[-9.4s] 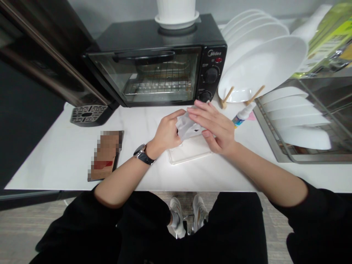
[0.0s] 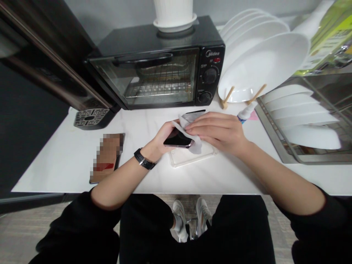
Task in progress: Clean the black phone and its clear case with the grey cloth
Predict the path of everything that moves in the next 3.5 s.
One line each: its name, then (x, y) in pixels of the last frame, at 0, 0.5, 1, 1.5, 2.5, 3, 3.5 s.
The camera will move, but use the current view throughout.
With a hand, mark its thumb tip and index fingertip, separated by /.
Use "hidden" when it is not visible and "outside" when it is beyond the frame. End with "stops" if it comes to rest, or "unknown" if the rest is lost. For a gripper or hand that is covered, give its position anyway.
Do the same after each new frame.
black phone: (185, 131) (180, 134) (179, 136) (179, 137) (176, 134) (178, 138) (187, 142)
grey cloth: (190, 131) (172, 147) (174, 151) (175, 154) (171, 151) (164, 149) (171, 162)
left hand: (186, 124)/(191, 119) (183, 119)/(188, 112) (183, 116)/(181, 111) (184, 115)/(182, 115) (179, 113)/(179, 113) (186, 117)/(185, 113) (189, 117)/(196, 115)
right hand: (194, 141)/(184, 137) (178, 161)/(163, 160) (174, 158)/(168, 152) (178, 157)/(169, 158) (180, 157)/(163, 148) (177, 152)/(153, 148) (183, 155)/(162, 165)

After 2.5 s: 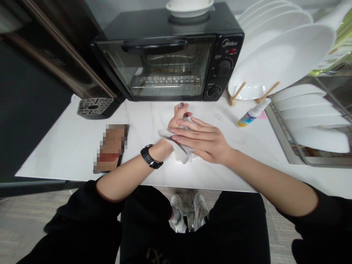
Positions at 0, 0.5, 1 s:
black phone: (182, 128) (185, 132) (194, 137)
grey cloth: (179, 144) (172, 142) (179, 154)
left hand: (187, 107)/(186, 107) (196, 111)/(193, 107) (198, 111)/(205, 110)
right hand: (188, 150)/(171, 141) (184, 145)/(162, 140) (191, 149)/(170, 158)

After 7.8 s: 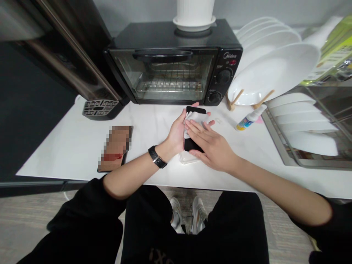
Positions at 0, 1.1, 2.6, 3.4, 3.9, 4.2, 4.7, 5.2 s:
grey cloth: (195, 123) (199, 108) (198, 120) (209, 125) (196, 114) (195, 133) (207, 129) (196, 117)
left hand: (189, 107)/(199, 102) (187, 108)/(204, 107) (189, 109)/(200, 104) (188, 107)/(200, 100) (188, 111)/(200, 106) (183, 107)/(191, 100) (187, 108)/(198, 101) (190, 113)/(202, 108)
right hand: (188, 152)/(183, 127) (186, 142)/(190, 107) (183, 163)/(185, 122) (200, 165)/(204, 126) (184, 154)/(186, 115) (184, 184)/(186, 137) (199, 166)/(205, 128) (183, 158)/(187, 118)

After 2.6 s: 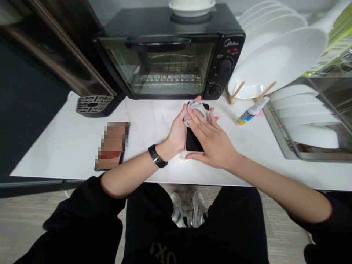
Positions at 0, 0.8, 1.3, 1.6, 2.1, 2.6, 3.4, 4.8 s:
grey cloth: (197, 114) (209, 119) (195, 109) (195, 129) (207, 124) (195, 112) (203, 122) (199, 119)
left hand: (187, 103)/(199, 98) (187, 102)/(199, 94) (187, 105)/(200, 100) (182, 101)/(190, 94) (186, 102)/(197, 94) (188, 107)/(201, 102) (188, 104)/(199, 96) (187, 102)/(197, 94)
right hand: (183, 159)/(184, 117) (200, 162)/(203, 121) (183, 150)/(185, 109) (183, 181)/(185, 132) (199, 162)/(204, 123) (183, 155)/(186, 112) (195, 162)/(200, 123) (195, 160)/(199, 121)

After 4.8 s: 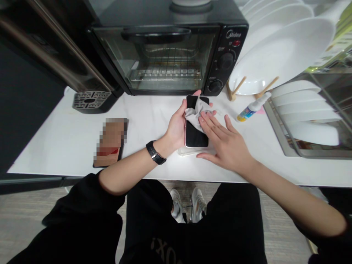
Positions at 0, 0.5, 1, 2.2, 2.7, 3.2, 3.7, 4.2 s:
grey cloth: (199, 115) (191, 101) (191, 133) (186, 120) (194, 125) (194, 112) (189, 126) (198, 130)
left hand: (187, 98)/(197, 90) (190, 103)/(198, 93) (183, 99)/(193, 92) (184, 100)/(195, 92) (186, 98)/(199, 92) (193, 106)/(204, 99) (186, 101)/(197, 95) (183, 96)/(194, 88)
right hand: (195, 157)/(199, 118) (182, 146)/(185, 105) (187, 179)/(186, 139) (180, 163)/(181, 120) (194, 160)/(196, 120) (183, 144)/(187, 104) (179, 172)/(183, 127) (195, 163)/(199, 124)

